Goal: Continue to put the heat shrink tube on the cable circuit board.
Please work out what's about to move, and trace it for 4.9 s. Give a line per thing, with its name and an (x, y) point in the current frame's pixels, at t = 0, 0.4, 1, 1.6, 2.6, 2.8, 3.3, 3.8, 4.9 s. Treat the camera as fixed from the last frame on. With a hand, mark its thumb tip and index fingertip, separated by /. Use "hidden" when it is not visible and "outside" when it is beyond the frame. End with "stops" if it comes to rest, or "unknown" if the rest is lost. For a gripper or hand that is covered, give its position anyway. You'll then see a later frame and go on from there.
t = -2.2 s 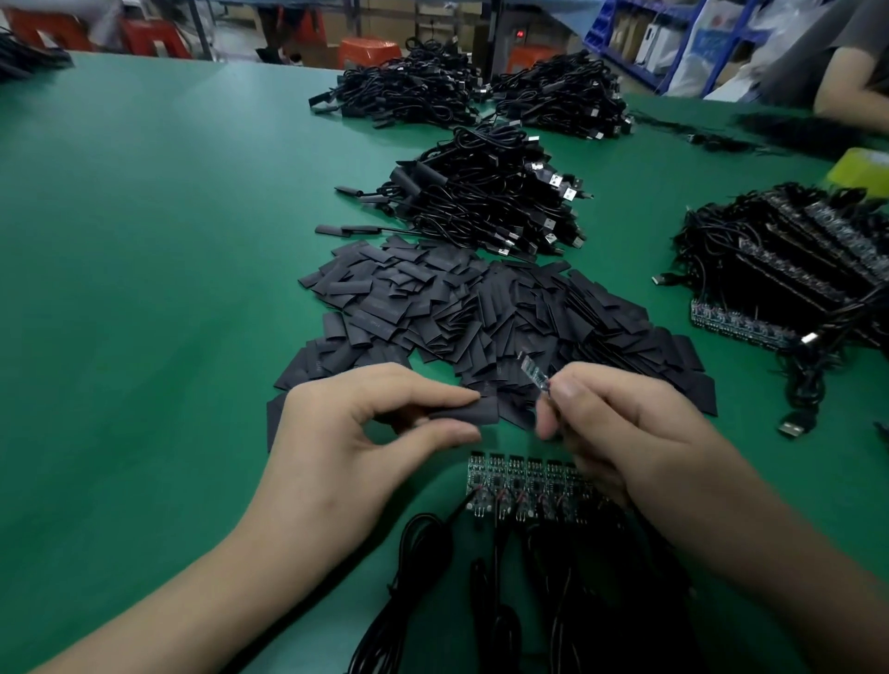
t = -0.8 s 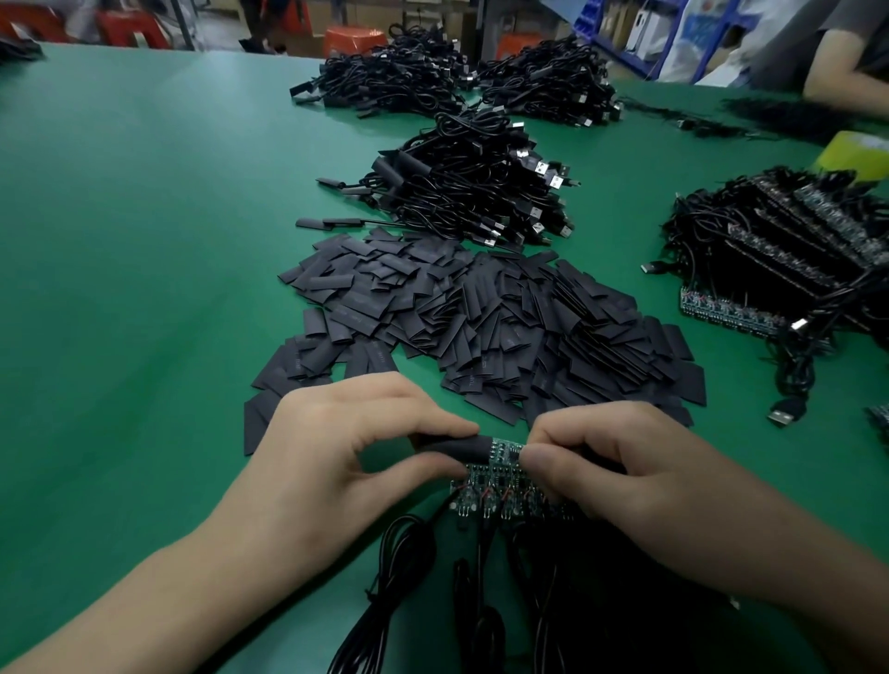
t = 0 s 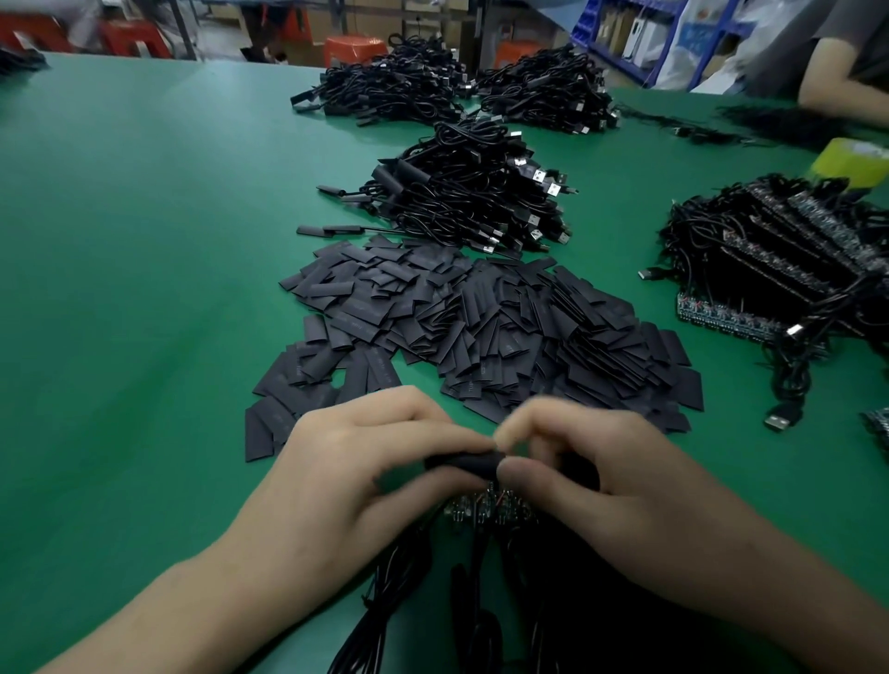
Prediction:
small circuit board with black USB cable: (500, 466) (499, 430) (494, 417) (486, 433) (508, 120) (453, 77) hidden hidden hidden
black heat shrink tube: (464, 464) (453, 430) (446, 410) (450, 389) (462, 119) hidden hidden hidden hidden
circuit board strip with black cables: (503, 506) (503, 506) (503, 506) (503, 506) (503, 506) (503, 506) (484, 472) (508, 459) (502, 487)
small circuit board with black USB cable: (456, 507) (456, 507) (456, 507) (456, 507) (456, 507) (456, 507) (447, 455) (453, 454) (562, 336)
small circuit board with black USB cable: (478, 506) (478, 506) (478, 506) (478, 506) (478, 506) (478, 506) (469, 463) (473, 457) (452, 483)
left hand: (480, 470)/(491, 437) (472, 446)/(476, 413) (455, 422)/(462, 383) (471, 423)/(442, 324) (514, 524)/(499, 432) (493, 503)/(502, 426) (458, 447)/(458, 384) (462, 449)/(472, 394) (331, 355)/(335, 310)
right hand: (495, 469)/(502, 476) (514, 435)/(510, 435) (507, 434)/(501, 433) (485, 447)/(486, 427) (501, 139)/(503, 113) (445, 101)/(443, 73) (463, 433)/(465, 433) (466, 459)/(468, 467) (560, 340)/(562, 399)

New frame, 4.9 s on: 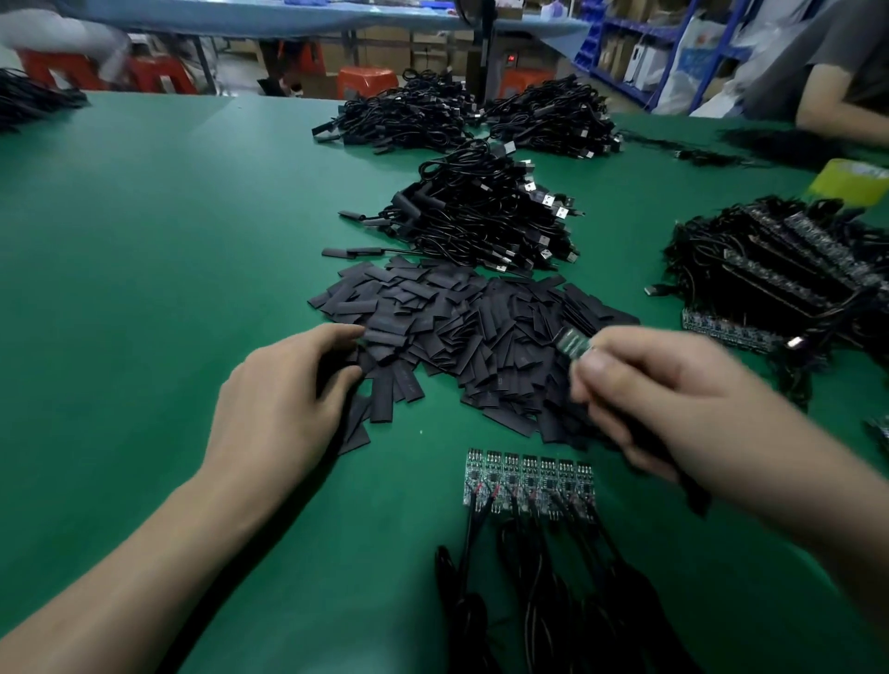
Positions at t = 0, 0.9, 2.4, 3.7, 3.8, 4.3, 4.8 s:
small circuit board with black USB cable: (575, 346) (519, 399) (525, 446) (515, 426) (514, 429) (514, 421) (514, 438)
left hand: (360, 366)/(363, 325) (493, 442)/(489, 408) (491, 453)/(493, 420) (493, 444)/(496, 414) (492, 443)/(495, 413) (480, 436)/(479, 409) (487, 438)/(494, 409)
right hand: (573, 350)/(576, 403) (518, 411)/(496, 440) (538, 433)/(566, 503) (535, 438)/(535, 439) (531, 442)/(530, 442) (527, 435)/(530, 416) (523, 435)/(527, 464)

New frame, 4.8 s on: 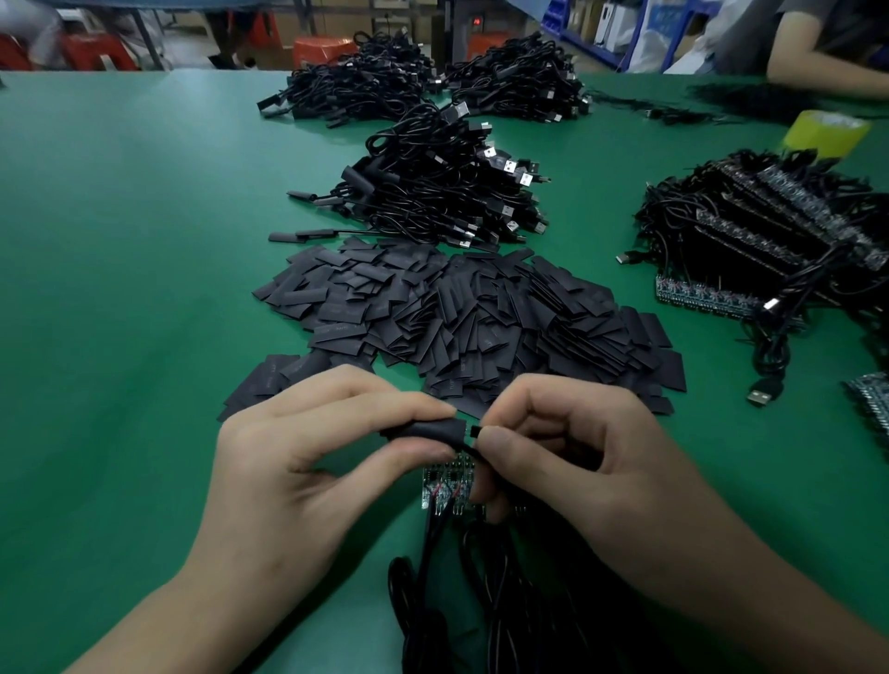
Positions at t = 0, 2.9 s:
small circuit board with black USB cable: (472, 434) (454, 440)
left hand: (439, 438)/(444, 405) (523, 529)/(483, 519)
right hand: (480, 431)/(485, 465) (430, 558)/(403, 537)

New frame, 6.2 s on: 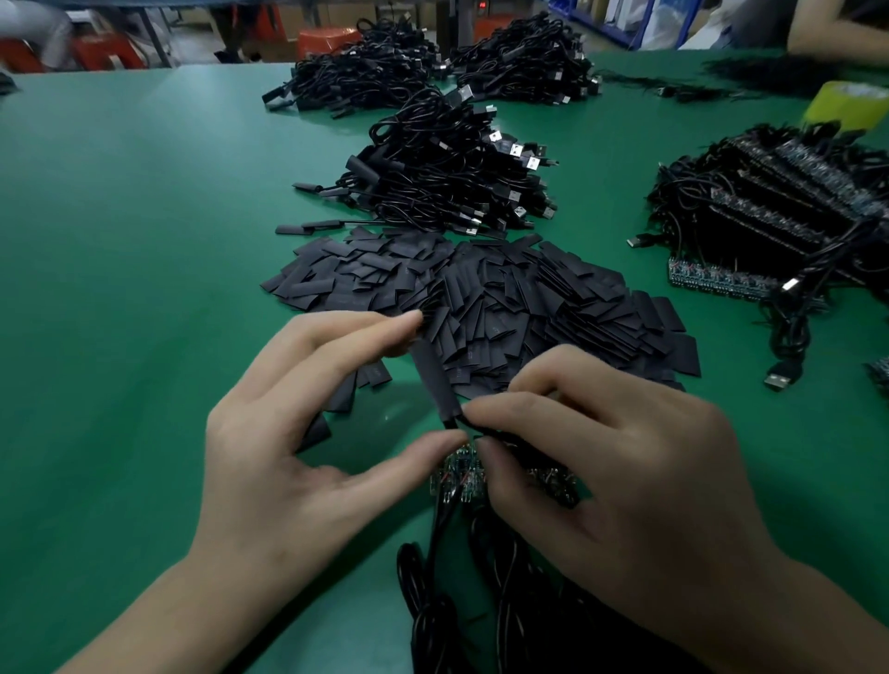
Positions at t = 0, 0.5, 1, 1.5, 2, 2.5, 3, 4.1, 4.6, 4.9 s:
circuit board strip with black cables: (481, 477) (481, 477) (481, 477) (481, 477) (481, 477) (481, 477) (481, 477) (485, 429) (484, 433) (492, 433)
small circuit board with black USB cable: (464, 421) (463, 421) (468, 451) (473, 460) (467, 439) (532, 298) (403, 64) hidden hidden hidden
black heat shrink tube: (435, 378) (429, 382) (448, 411) (454, 424) (435, 395) (500, 293) hidden hidden hidden hidden
small circuit board with black USB cable: (440, 479) (440, 479) (440, 479) (440, 479) (440, 479) (440, 479) (440, 479) (423, 433) (424, 443) (392, 401)
small circuit board with black USB cable: (460, 477) (460, 477) (460, 477) (460, 477) (460, 477) (460, 477) (460, 477) (450, 432) (450, 443) (452, 444)
left hand: (452, 434)/(409, 330) (449, 419)/(406, 339) (469, 456)/(437, 378) (476, 468)/(444, 400) (452, 430)/(425, 363) (444, 413)/(429, 346) (473, 462)/(459, 427) (427, 443)/(438, 439) (436, 437)/(450, 430) (427, 424)/(416, 384)
right hand: (488, 417)/(479, 409) (486, 422)/(477, 414) (488, 417)/(487, 421) (489, 430)/(490, 442) (462, 462)/(464, 422) (522, 325)/(514, 292) (410, 68)/(389, 71) (436, 445)/(444, 454) (443, 452)/(449, 467) (439, 423)/(442, 401)

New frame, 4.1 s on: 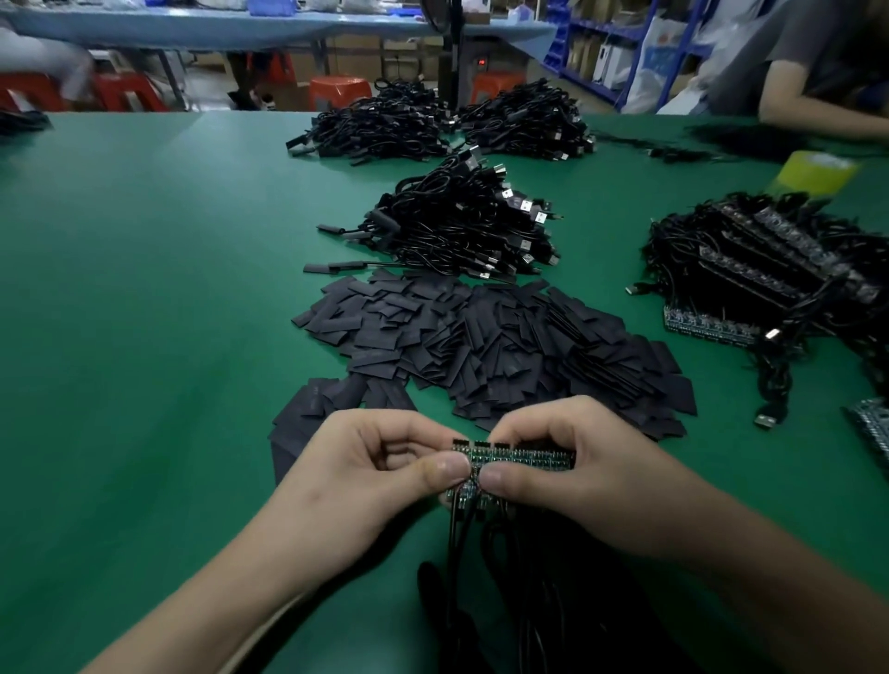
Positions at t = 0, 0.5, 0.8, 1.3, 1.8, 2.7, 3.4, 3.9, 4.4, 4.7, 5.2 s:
circuit board strip with black cables: (517, 460) (517, 464) (524, 464) (525, 482) stops
small circuit board with black USB cable: (463, 463) (466, 471) (444, 434) (639, 236) (487, 406) (510, 412) (507, 453) (510, 472) (494, 449) (496, 462) (492, 439)
black heat shrink tube: hidden hidden hidden hidden (390, 410) (448, 427) (460, 453) (474, 479) (452, 450) (460, 459) (455, 418)
small circuit board with black USB cable: (482, 463) (484, 473) (486, 473) (482, 483) stops
left hand: (464, 471)/(471, 469) (473, 467)/(484, 461) (469, 455)/(456, 419) (403, 426)/(374, 394) (390, 426)/(391, 411) (460, 448)/(456, 414) (474, 473)/(469, 439) (499, 487)/(502, 456) (485, 463)/(486, 437) (489, 470)/(491, 443) (463, 432)/(461, 371)
right hand: (471, 474)/(477, 483) (478, 481)/(483, 494) (477, 454)/(474, 434) (633, 281)/(608, 321) (493, 418)/(509, 451) (540, 408)/(531, 469) (520, 441)/(555, 512) (501, 464)/(510, 519) (512, 450)/(510, 447) (502, 466)/(501, 463) (499, 447)/(499, 448)

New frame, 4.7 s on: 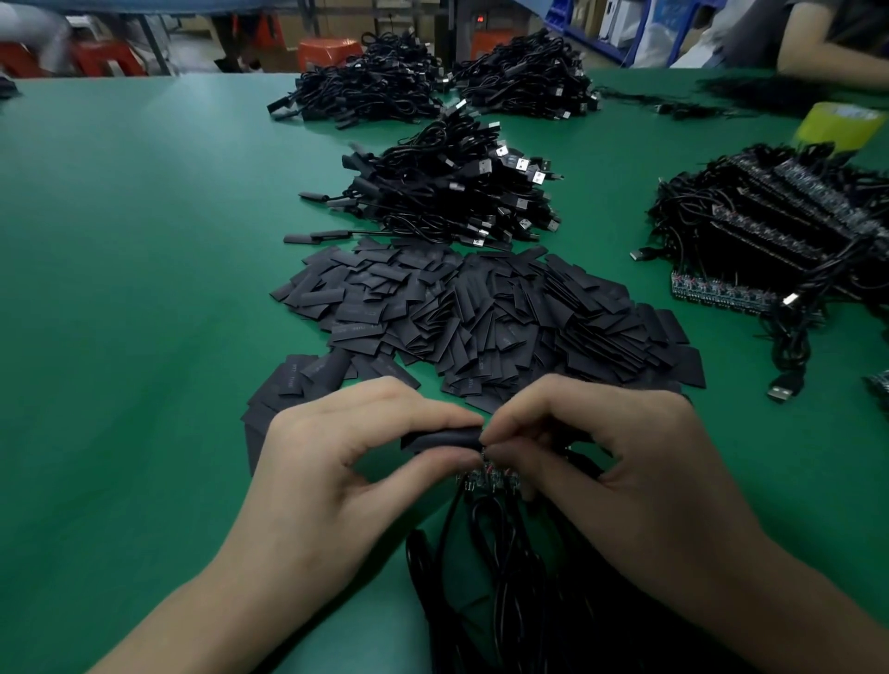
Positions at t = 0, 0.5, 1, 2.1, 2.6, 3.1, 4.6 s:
circuit board strip with black cables: (500, 481) (500, 481) (500, 481) (500, 481) (477, 449) (504, 441) (486, 483)
small circuit board with black USB cable: (483, 442) (479, 417) (468, 426) hidden hidden hidden hidden
black heat shrink tube: (443, 439) (437, 394) (432, 381) hidden hidden hidden hidden
small circuit board with black USB cable: (471, 481) (471, 481) (471, 481) (471, 481) (443, 441) (457, 438) (543, 309)
left hand: (475, 452)/(477, 421) (446, 410)/(443, 342) (460, 416)/(416, 316) (492, 489)/(489, 389) (457, 452)/(460, 390) (462, 443)/(469, 384) (374, 358)/(339, 282)
right hand: (489, 447)/(488, 443) (487, 425)/(486, 427) (478, 460)/(478, 433) (393, 136)/(401, 128) (454, 379)/(457, 392) (461, 437)/(480, 455) (535, 347)/(504, 388)

